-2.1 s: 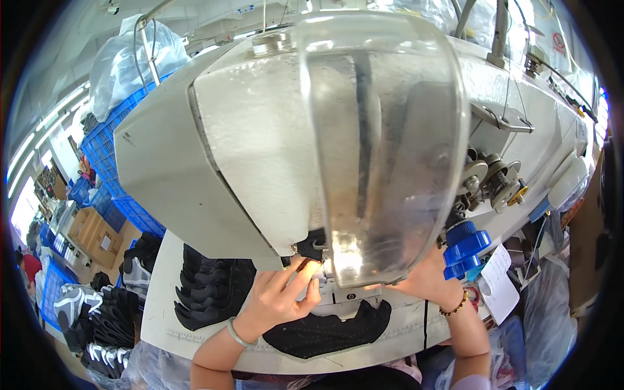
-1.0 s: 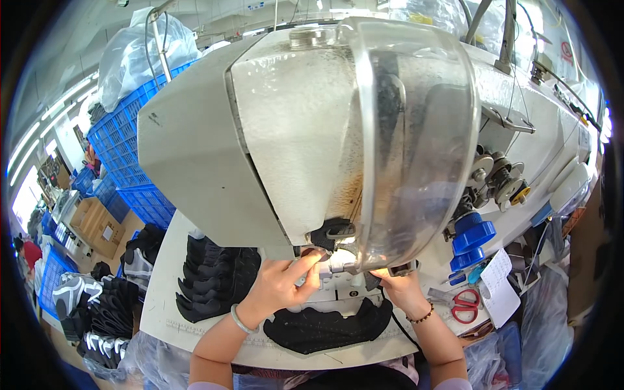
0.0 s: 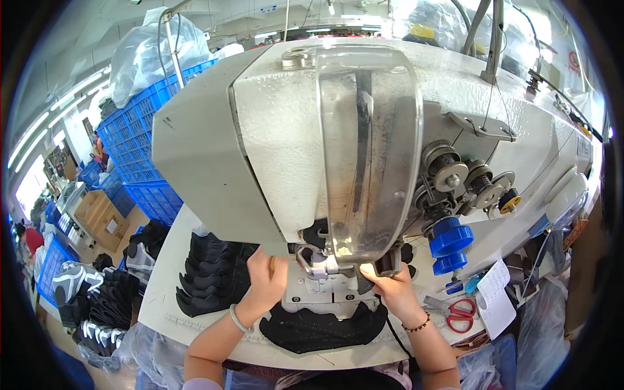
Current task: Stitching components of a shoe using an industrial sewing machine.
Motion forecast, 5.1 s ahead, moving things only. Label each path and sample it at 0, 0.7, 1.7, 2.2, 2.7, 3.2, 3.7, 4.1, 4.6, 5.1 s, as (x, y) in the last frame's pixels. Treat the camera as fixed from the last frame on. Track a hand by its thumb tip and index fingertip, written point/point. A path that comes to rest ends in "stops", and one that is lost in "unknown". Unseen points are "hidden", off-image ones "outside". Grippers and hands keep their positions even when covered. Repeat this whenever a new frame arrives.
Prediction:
black shoe heel panel with stitched patch: hidden (245, 303) (329, 323) (326, 325) (321, 320) (328, 302) (333, 301) (333, 308) (326, 310) (328, 308)
blue thread snips: hidden (414, 327) (429, 322) stops
left hand: (283, 251)/(287, 249) (245, 309)/(244, 298) (314, 325)/(319, 298) (307, 317)/(313, 314) (304, 319)/(309, 308) (307, 307)/(308, 281) (307, 306)/(315, 272) (311, 314)/(311, 279) (304, 313)/(304, 286) (306, 303)/(311, 290)
right hand: (360, 272)/(363, 261) (411, 338)/(420, 326) (349, 318)/(345, 318) (342, 319)/(337, 316) (337, 314)/(332, 311) (347, 299)/(347, 281) (356, 298)/(361, 279) (356, 302)/(358, 283) (350, 303)/(350, 286) (347, 302)/(348, 288)

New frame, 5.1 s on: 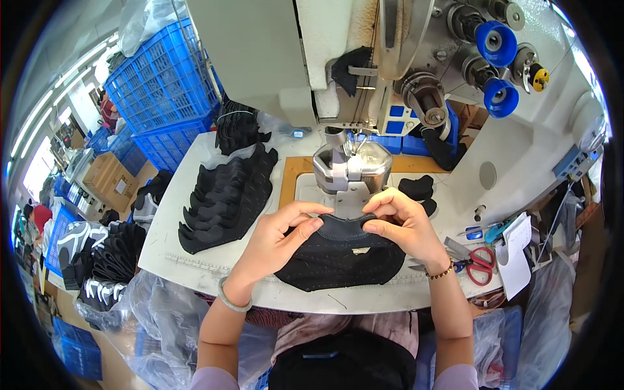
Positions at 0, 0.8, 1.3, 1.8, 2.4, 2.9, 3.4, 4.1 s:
black shoe heel panel with stitched patch: (343, 233) (353, 235) (354, 231) (358, 233) (353, 240) (352, 238) (359, 227) (367, 232)
left hand: (319, 224)/(325, 210) (332, 223)/(336, 217) (332, 213)/(337, 213) (337, 211)/(343, 212) (335, 216)/(340, 214) (333, 216)/(336, 214) (337, 218)/(339, 213) (342, 248)/(350, 227)
right hand: (366, 226)/(366, 210) (368, 235)/(369, 217) (369, 225)/(365, 212) (370, 219)/(363, 211) (366, 224)/(356, 216) (368, 223)/(358, 213) (354, 277)/(352, 268) (357, 255)/(361, 250)

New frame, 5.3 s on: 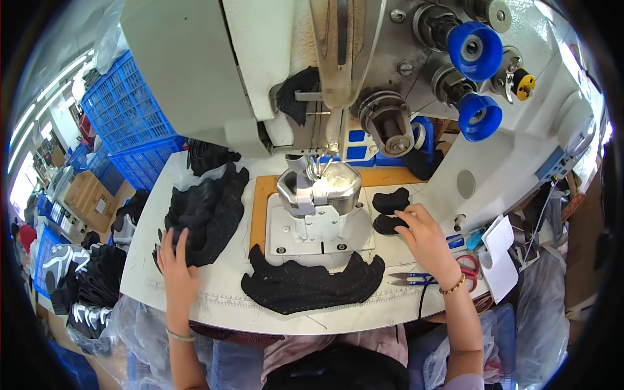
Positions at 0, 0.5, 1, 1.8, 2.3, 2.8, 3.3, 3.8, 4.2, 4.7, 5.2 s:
black scalloped shoe heel panel: (313, 286) (318, 281) (316, 277) (313, 244) (313, 208) (313, 209) (319, 206) (319, 207) (310, 199) stops
small black kidney-shaped patch: (389, 224) (382, 221) (383, 222) (325, 221) (306, 183) (307, 182) (321, 180) (322, 183) (307, 170) (304, 166) (293, 160)
left hand: (188, 269)/(185, 232) (295, 289)/(291, 258) (291, 280)/(291, 266) (306, 250)/(318, 223) (303, 235)/(304, 213) (301, 230)/(303, 212) (308, 225)/(310, 209) (300, 229)/(310, 209) (294, 213)/(300, 192) (296, 216)/(300, 196) (295, 216)/(304, 197)
right hand: (402, 228)/(402, 219) (397, 232)/(395, 219) (404, 222)/(404, 217) (350, 247)/(335, 229) (352, 223)/(340, 205) (348, 227)/(337, 208) (349, 225)/(338, 206) (344, 230)/(329, 215) (338, 221)/(318, 202) (344, 225)/(323, 208) (338, 227)/(328, 206)

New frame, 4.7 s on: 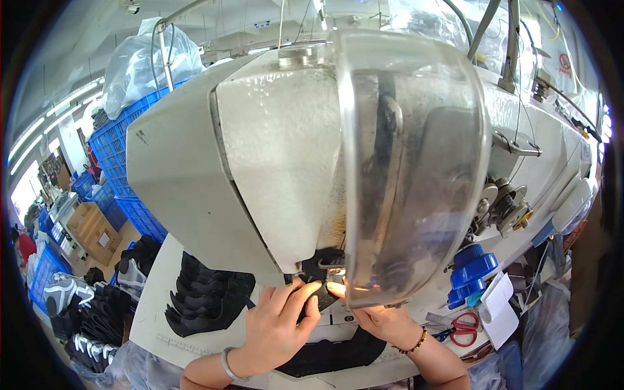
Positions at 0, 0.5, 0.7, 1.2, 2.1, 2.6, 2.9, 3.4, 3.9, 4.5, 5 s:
small black kidney-shaped patch: (325, 288) (318, 282) (316, 282) (315, 280) (309, 281) (315, 279) (315, 279) (314, 278) (315, 283) (315, 282) (318, 287)
left hand: (311, 302)/(315, 287) (309, 301)/(318, 288) (308, 300)/(316, 287) (308, 300)/(316, 287) (309, 298)/(317, 282) (288, 309)/(306, 293) (288, 310)/(308, 295) (285, 313)/(305, 297) (286, 318)/(304, 298) (300, 324)/(311, 298) (311, 325)/(317, 299)
right hand: (353, 303)/(335, 291) (347, 305)/(339, 288) (345, 303)/(337, 287) (345, 304)/(336, 290) (349, 307)/(338, 291) (302, 313)/(297, 319) (304, 313)/(301, 323) (300, 315)/(292, 324) (302, 319)/(296, 333) (314, 320)/(306, 329) (328, 326)/(315, 320)

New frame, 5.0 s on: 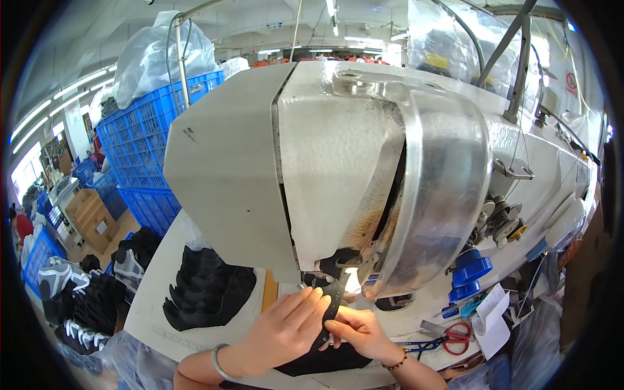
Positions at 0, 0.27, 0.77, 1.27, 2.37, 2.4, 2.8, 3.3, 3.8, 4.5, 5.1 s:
black scalloped shoe heel panel: (331, 303) (329, 309) (333, 305) (331, 305) (333, 301) (333, 300) (334, 293) (337, 291) (341, 281) (329, 281) (326, 282)
small black kidney-shaped patch: (321, 287) (319, 302) (323, 296) (321, 287) hidden hidden hidden hidden hidden hidden hidden
left hand: (313, 323)/(320, 299) (302, 318)/(319, 299) (308, 316)/(321, 301) (301, 306)/(320, 294) (307, 303)/(318, 301) (307, 302)/(319, 301) (309, 302)/(320, 289) (317, 300)/(327, 290) (317, 298)/(319, 286) (306, 301)/(319, 293) (317, 298)/(316, 288)
right hand: (328, 325)/(316, 319) (332, 336)/(324, 330) (333, 335)/(326, 331) (344, 327)/(331, 321) (339, 329)/(329, 325) (340, 329)/(330, 325) (349, 319)/(335, 311) (352, 330)/(338, 310) (354, 323)/(342, 303) (357, 316)/(349, 300) (368, 315)/(366, 297)

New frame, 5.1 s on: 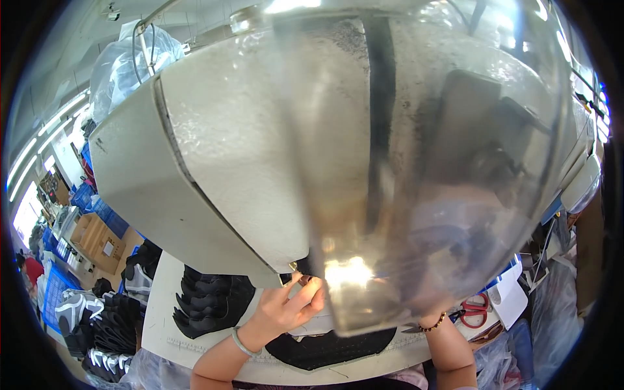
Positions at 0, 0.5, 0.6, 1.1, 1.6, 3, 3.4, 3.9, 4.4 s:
black scalloped shoe heel panel: (329, 270) (326, 271) (326, 271) (325, 267) (321, 266) (328, 328) (329, 327) (333, 332) (215, 317)
small black kidney-shaped patch: hidden hidden hidden hidden hidden (327, 322) (328, 321) (332, 327) (211, 311)
left hand: (321, 289)/(318, 279) (323, 285)/(320, 276) (323, 287)/(319, 278) (325, 283)/(320, 277) (316, 284)/(312, 270) (315, 341)/(306, 295) (313, 339)/(312, 303) (321, 336)/(321, 326) (204, 324)/(202, 318)
right hand: (378, 299)/(374, 280) (372, 300)/(361, 287) (373, 301)/(362, 287) (380, 295)/(361, 279) (369, 294)/(363, 281) (350, 319)/(347, 315) (348, 321)/(345, 314) (346, 329)/(340, 320) (420, 283)/(419, 273)

